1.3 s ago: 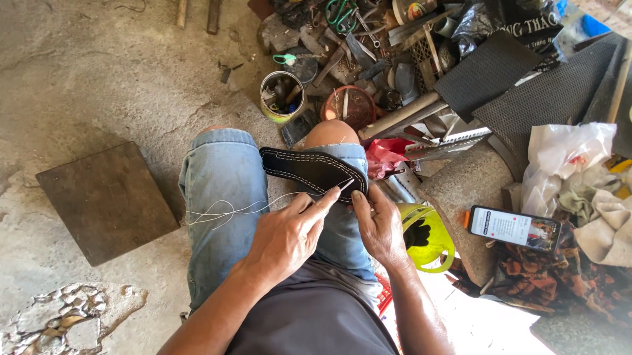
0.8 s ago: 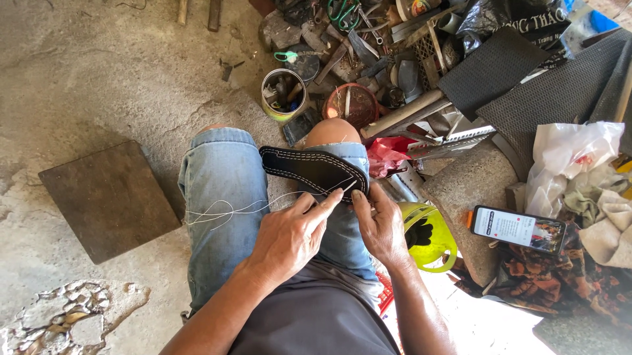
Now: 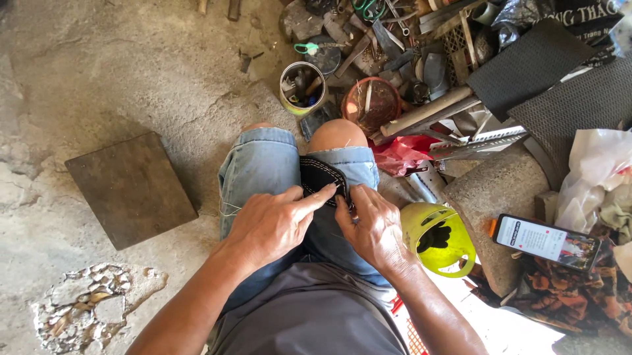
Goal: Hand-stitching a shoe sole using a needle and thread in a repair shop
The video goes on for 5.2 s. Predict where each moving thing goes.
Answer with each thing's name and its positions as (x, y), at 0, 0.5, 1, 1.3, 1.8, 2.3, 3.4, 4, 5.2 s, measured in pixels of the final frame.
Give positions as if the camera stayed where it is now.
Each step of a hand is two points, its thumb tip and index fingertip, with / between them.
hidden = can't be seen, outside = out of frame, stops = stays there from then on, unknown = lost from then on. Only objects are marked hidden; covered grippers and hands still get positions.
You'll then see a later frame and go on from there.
black shoe sole with white stitching: (322, 178) (320, 175) (307, 194) (308, 194) (309, 192) (302, 192) (299, 199) (316, 190) (330, 180)
needle with white thread: (335, 187) (337, 184) (313, 191) (314, 191) (321, 191) (309, 198) (294, 194) (318, 220) (56, 253)
left hand: (309, 208)/(337, 189) (315, 205)/(340, 189) (283, 203)/(305, 191) (290, 203)/(306, 194) (305, 198)/(306, 199) (295, 201)/(272, 212) (288, 202)/(289, 191) (321, 236)/(312, 248) (56, 262)/(63, 277)
right hand: (340, 199)/(351, 210) (341, 199)/(349, 206) (391, 197)/(401, 188) (329, 205)/(330, 194) (333, 200)/(330, 190) (318, 207)/(312, 182) (301, 217)/(320, 184) (336, 198)/(342, 205) (372, 193)/(379, 210)

